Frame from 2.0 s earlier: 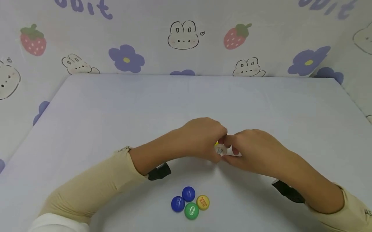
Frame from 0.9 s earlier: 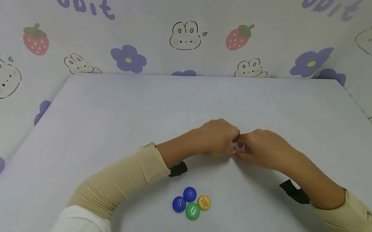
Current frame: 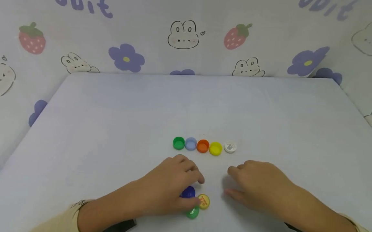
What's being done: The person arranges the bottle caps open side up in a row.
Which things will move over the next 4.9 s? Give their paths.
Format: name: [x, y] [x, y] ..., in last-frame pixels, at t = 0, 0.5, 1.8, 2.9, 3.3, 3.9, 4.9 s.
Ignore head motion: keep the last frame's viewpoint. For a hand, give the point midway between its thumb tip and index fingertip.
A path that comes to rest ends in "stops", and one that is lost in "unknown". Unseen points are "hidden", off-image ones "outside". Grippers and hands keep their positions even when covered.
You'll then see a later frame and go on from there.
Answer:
gold bottle cap with red print: [203, 202] [202, 202] [203, 199] [206, 195] [206, 194] [207, 196] [184, 168]
left hand: [204, 184] [203, 196] [205, 193] [205, 188] [204, 187] [202, 190] [183, 165]
right hand: [230, 183] [210, 197] [210, 196] [210, 188] [211, 189] [213, 192] [193, 167]

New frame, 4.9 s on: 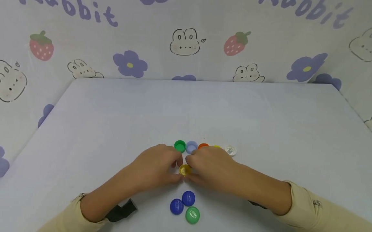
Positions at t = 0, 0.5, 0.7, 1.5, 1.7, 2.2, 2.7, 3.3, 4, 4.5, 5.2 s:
gold bottle cap with red print: [185, 170] [178, 160] stops
dark blue bottle cap: [188, 198] [188, 198] [188, 198] [188, 198] [188, 198] [189, 199] [190, 199] [190, 198] [190, 196] [190, 187] [188, 188]
left hand: [184, 168] [177, 159] [177, 158] [188, 189] [189, 192] [190, 193] [191, 193] [190, 193] [190, 192] [192, 185] [191, 173]
right hand: [194, 170] [188, 159] [188, 158] [195, 189] [196, 191] [193, 193] [193, 194] [192, 193] [198, 191] [200, 185] [193, 175]

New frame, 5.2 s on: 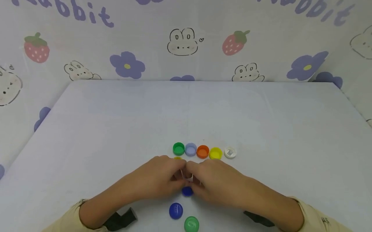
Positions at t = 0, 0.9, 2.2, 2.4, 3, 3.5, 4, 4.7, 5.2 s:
dark blue bottle cap: [187, 191] [192, 185] [193, 162] stops
green bottle cap with white logo: [191, 224] [191, 224] [191, 224] [191, 224] [191, 224] [193, 219] [193, 218] [198, 209] [202, 205]
left hand: [190, 176] [189, 183] [191, 177] [191, 176] [193, 206] [195, 208] [194, 208] [198, 204] [199, 202]
right hand: [193, 178] [197, 183] [201, 172] [201, 174] [199, 210] [199, 207] [196, 210] [206, 205] [211, 193]

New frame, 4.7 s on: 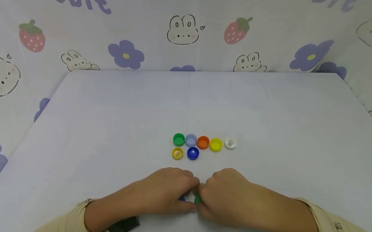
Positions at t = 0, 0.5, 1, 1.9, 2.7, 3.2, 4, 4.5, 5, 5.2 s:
green bottle cap with white logo: [199, 199] [203, 196] [206, 197] [202, 187] [206, 165] [206, 161] stops
dark blue bottle cap: [181, 198] [181, 198] [181, 198] [181, 198] [181, 198] [181, 198] [174, 202] [180, 197] [177, 199] [177, 199]
left hand: [198, 195] [200, 192] [200, 192] [199, 184] [202, 163] [203, 159] [178, 192] [183, 193] stops
right hand: [207, 195] [212, 184] [211, 193] [205, 186] [212, 166] [214, 163] [183, 192] stops

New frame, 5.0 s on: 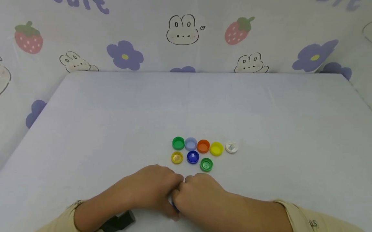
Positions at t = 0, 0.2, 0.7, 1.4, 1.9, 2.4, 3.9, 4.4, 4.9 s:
dark blue bottle cap: [175, 206] [174, 206] [175, 206] [176, 206] [179, 208] [182, 199] [184, 192] [189, 193] [209, 187]
left hand: [182, 199] [182, 199] [182, 199] [183, 199] [185, 201] [183, 196] [189, 188] [187, 188] [204, 184]
right hand: [185, 198] [185, 197] [184, 196] [183, 195] [187, 198] [197, 196] [193, 184] [195, 189] [211, 185]

